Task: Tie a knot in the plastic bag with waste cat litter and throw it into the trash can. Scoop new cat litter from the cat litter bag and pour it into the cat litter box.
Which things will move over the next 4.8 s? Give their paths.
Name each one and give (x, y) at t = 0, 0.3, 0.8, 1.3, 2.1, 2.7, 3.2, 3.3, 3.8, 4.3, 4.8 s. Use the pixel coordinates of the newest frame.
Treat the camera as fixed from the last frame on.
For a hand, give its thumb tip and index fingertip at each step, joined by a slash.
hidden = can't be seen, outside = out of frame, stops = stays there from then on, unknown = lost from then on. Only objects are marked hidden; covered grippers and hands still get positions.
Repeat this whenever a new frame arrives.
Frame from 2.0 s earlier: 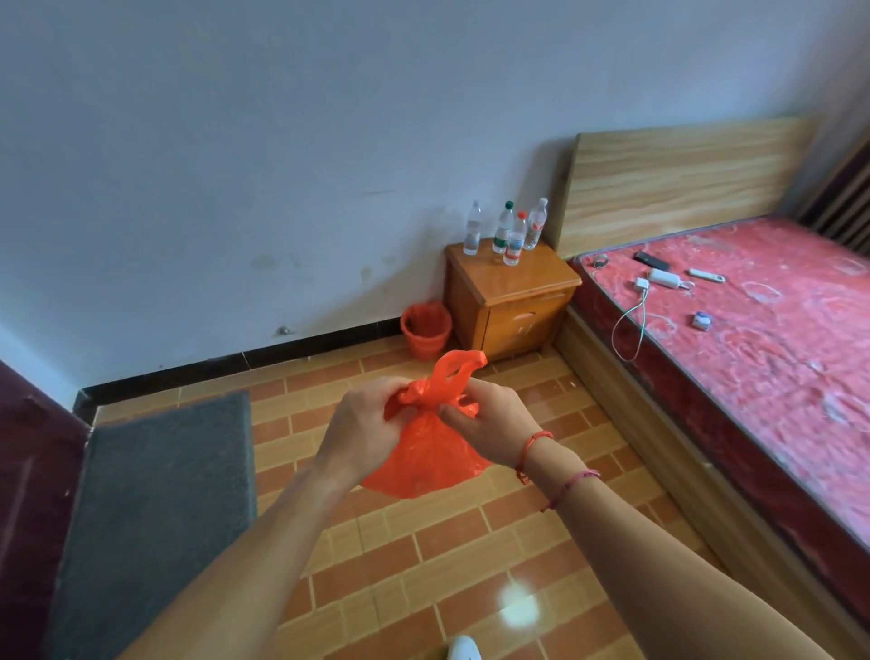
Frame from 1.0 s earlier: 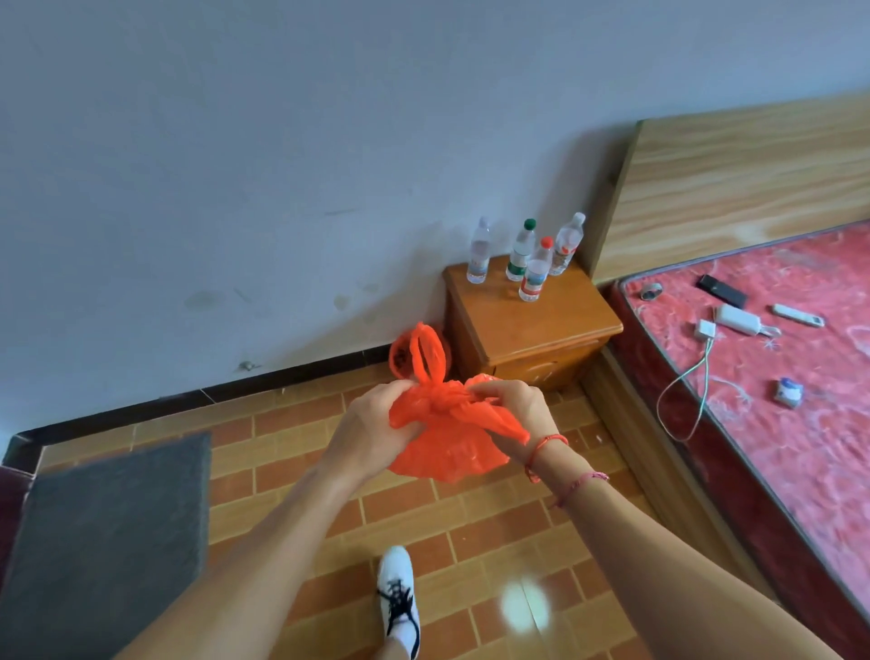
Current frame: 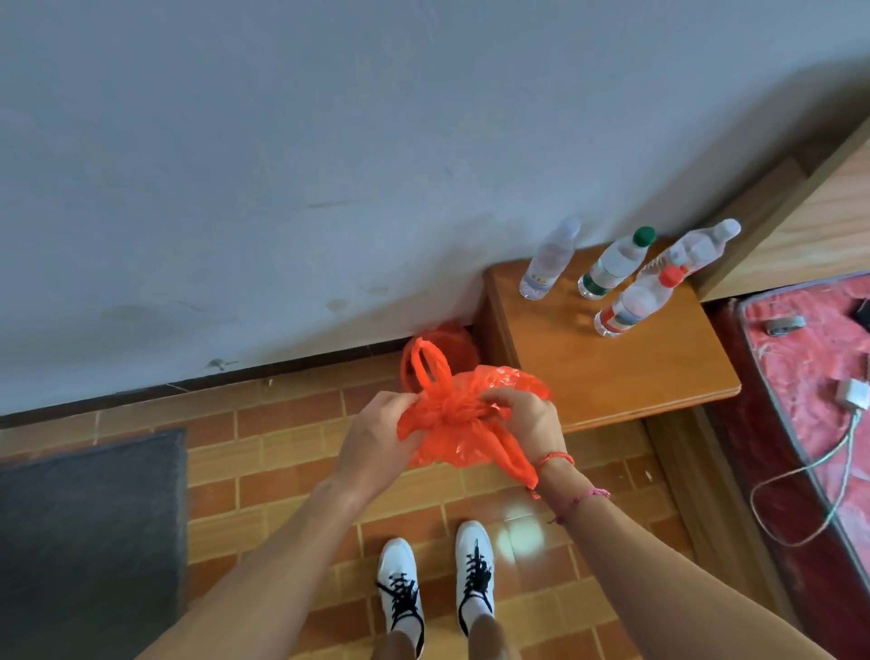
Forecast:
red plastic bag of waste litter: (462, 416) (451, 380) (440, 374) (439, 372) (436, 385) (437, 392) (437, 392) (437, 392) (437, 392) (437, 392) hidden
left hand: (424, 430)/(425, 403) (414, 398)/(421, 376) (417, 383)/(427, 363) (430, 373)/(431, 360) (424, 390)/(426, 379) (423, 384)/(406, 360) (392, 383)/(358, 343) (378, 379)/(343, 334) (282, 386)/(228, 315) (56, 487)/outside unknown
right hand: (483, 421)/(474, 401) (470, 385)/(460, 372) (453, 383)/(447, 368) (443, 373)/(444, 364) (441, 377)/(453, 376) (436, 372)/(452, 356) (436, 358)/(453, 320) (432, 353)/(451, 311) (392, 328)/(413, 255) (205, 347)/(206, 253) unknown

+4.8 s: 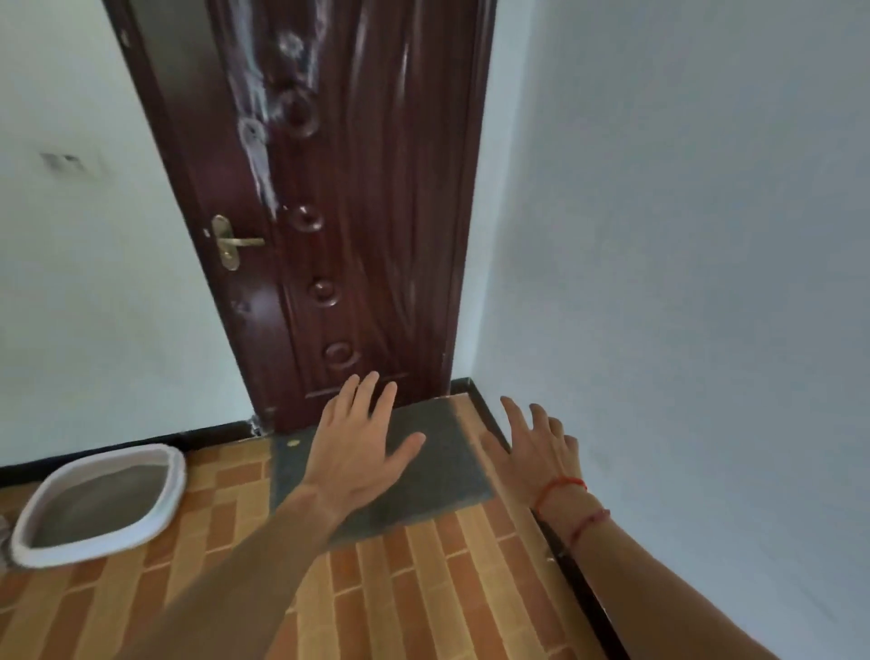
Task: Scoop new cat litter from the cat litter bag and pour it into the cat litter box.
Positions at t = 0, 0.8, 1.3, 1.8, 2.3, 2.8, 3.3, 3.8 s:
left hand: (419, 429)/(389, 386) outside outside outside outside outside outside outside
right hand: (487, 427)/(504, 395) (12, 471)/(23, 414) outside outside outside outside outside outside

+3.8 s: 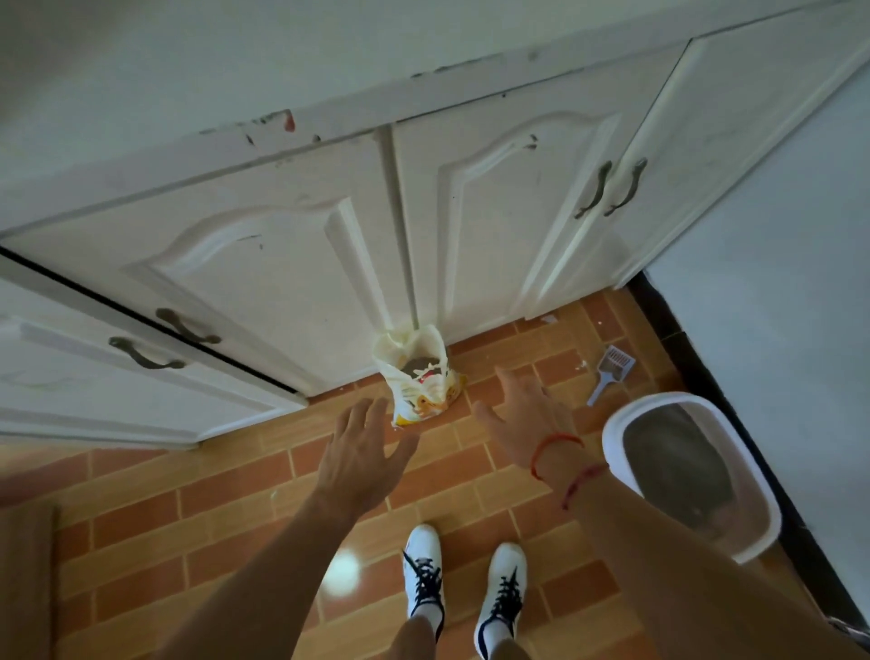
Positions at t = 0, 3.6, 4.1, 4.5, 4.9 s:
pale yellow cat litter bag: (417, 377) (565, 429) (557, 415) (571, 422) (577, 424)
red paper cup: (426, 374) (426, 374) (426, 374) (513, 399) (561, 412)
left hand: (417, 431)/(384, 401) (551, 408)/(546, 407) (552, 396)/(550, 400) (546, 399)/(542, 409) (550, 407)/(546, 417)
right hand: (478, 399)/(497, 365) (630, 439)/(625, 444) (600, 410)/(593, 404) unknown

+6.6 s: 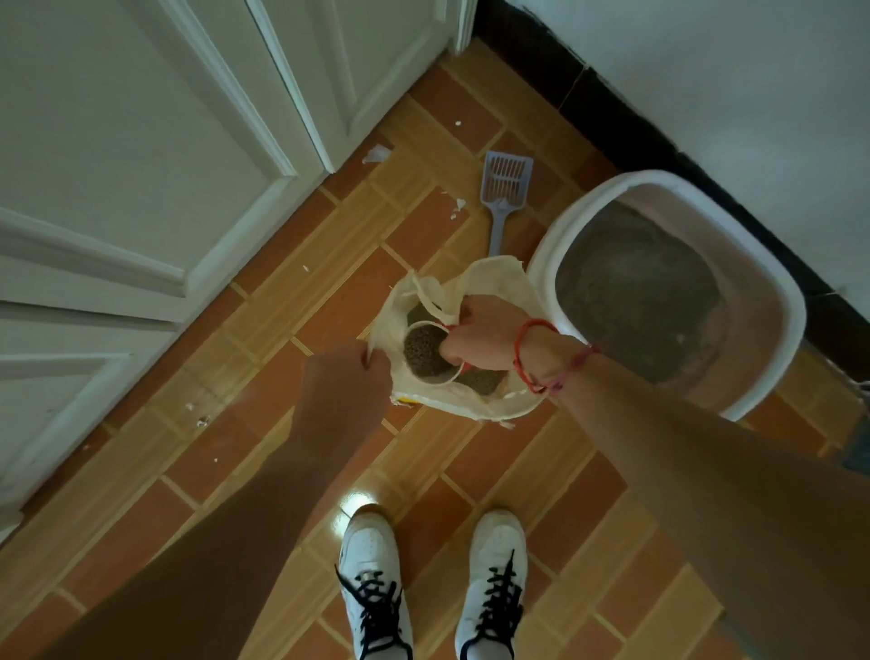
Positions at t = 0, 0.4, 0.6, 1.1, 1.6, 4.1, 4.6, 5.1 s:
pale yellow cat litter bag: (459, 347) (461, 359) (476, 349) (488, 347) (495, 341) (458, 325) (437, 345) (438, 348)
red paper cup: (434, 352) (459, 302) (516, 269) (650, 317) (742, 307) hidden hidden (451, 342)
left hand: (370, 343)/(372, 383) (388, 340)/(391, 374) (400, 343)/(405, 379) (427, 342)/(430, 380) (442, 327)/(447, 372) (386, 335)/(397, 379) (396, 356)/(390, 402) (390, 357)/(381, 403)
right hand: (451, 355)/(462, 347) (530, 316)/(498, 276) (605, 292)/(581, 254) (709, 316)/(712, 315) (787, 297)/(821, 309) unknown

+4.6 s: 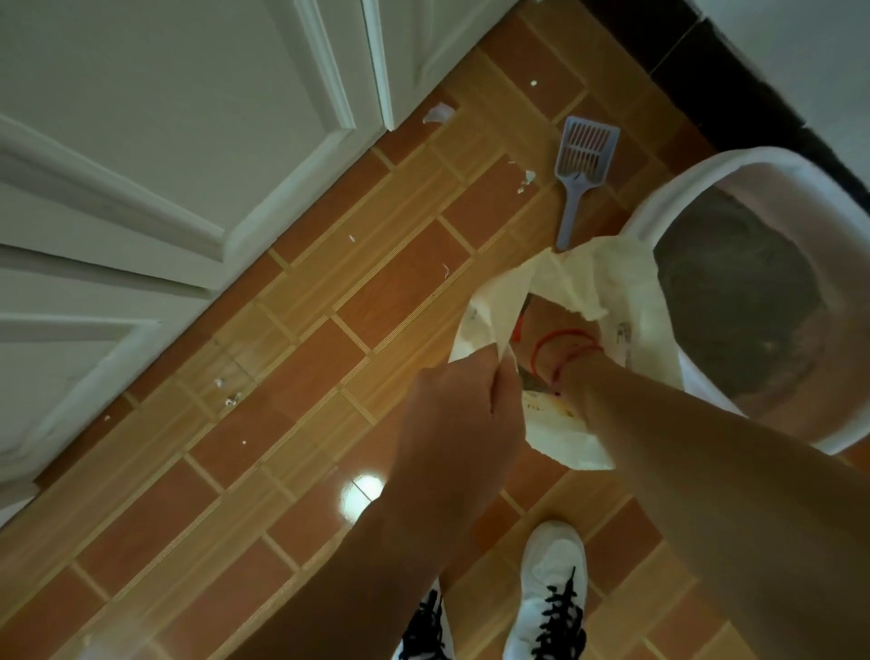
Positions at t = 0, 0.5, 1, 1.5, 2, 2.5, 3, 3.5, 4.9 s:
pale yellow cat litter bag: (571, 340) (569, 344) (592, 348) (601, 357) (632, 340) (631, 335) (634, 333) (621, 329) (577, 312)
red paper cup: hidden (508, 332) (527, 322) (670, 315) outside outside outside outside (510, 329)
left hand: (511, 351)/(501, 410) (500, 352)/(487, 410) (489, 339)/(499, 405) (539, 316)/(535, 379) (574, 330)/(564, 380) (571, 324)/(564, 375) (568, 315)/(564, 369) (539, 321)/(534, 368) (485, 342)/(483, 390)

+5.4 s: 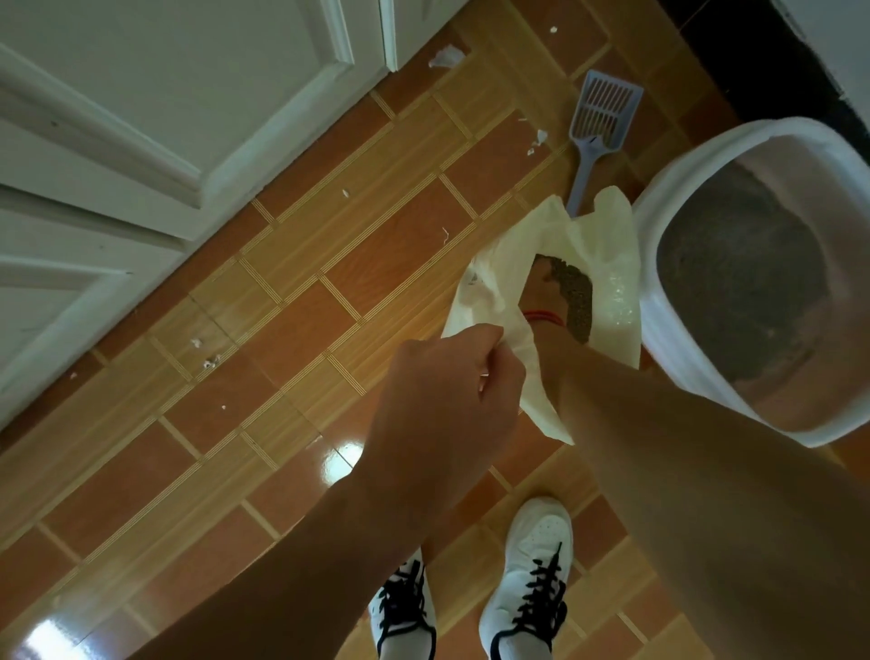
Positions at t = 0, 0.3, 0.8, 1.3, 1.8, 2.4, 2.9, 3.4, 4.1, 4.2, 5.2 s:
pale yellow cat litter bag: (551, 299) (569, 291) (623, 297) (607, 315) (646, 317) (654, 307) (650, 312) (669, 319) (659, 309) (662, 304) (609, 287)
red paper cup: (524, 302) (530, 304) (539, 306) (588, 289) outside outside outside outside outside outside (606, 299)
left hand: (503, 335)/(492, 392) (514, 326)/(502, 385) (502, 315)/(505, 374) (500, 311)/(506, 353) (541, 318)/(546, 367) (562, 305)/(576, 349) (590, 295)/(575, 334) (589, 289)/(610, 350) (554, 300)/(567, 355) (555, 300)/(568, 355) (507, 299)/(511, 337)

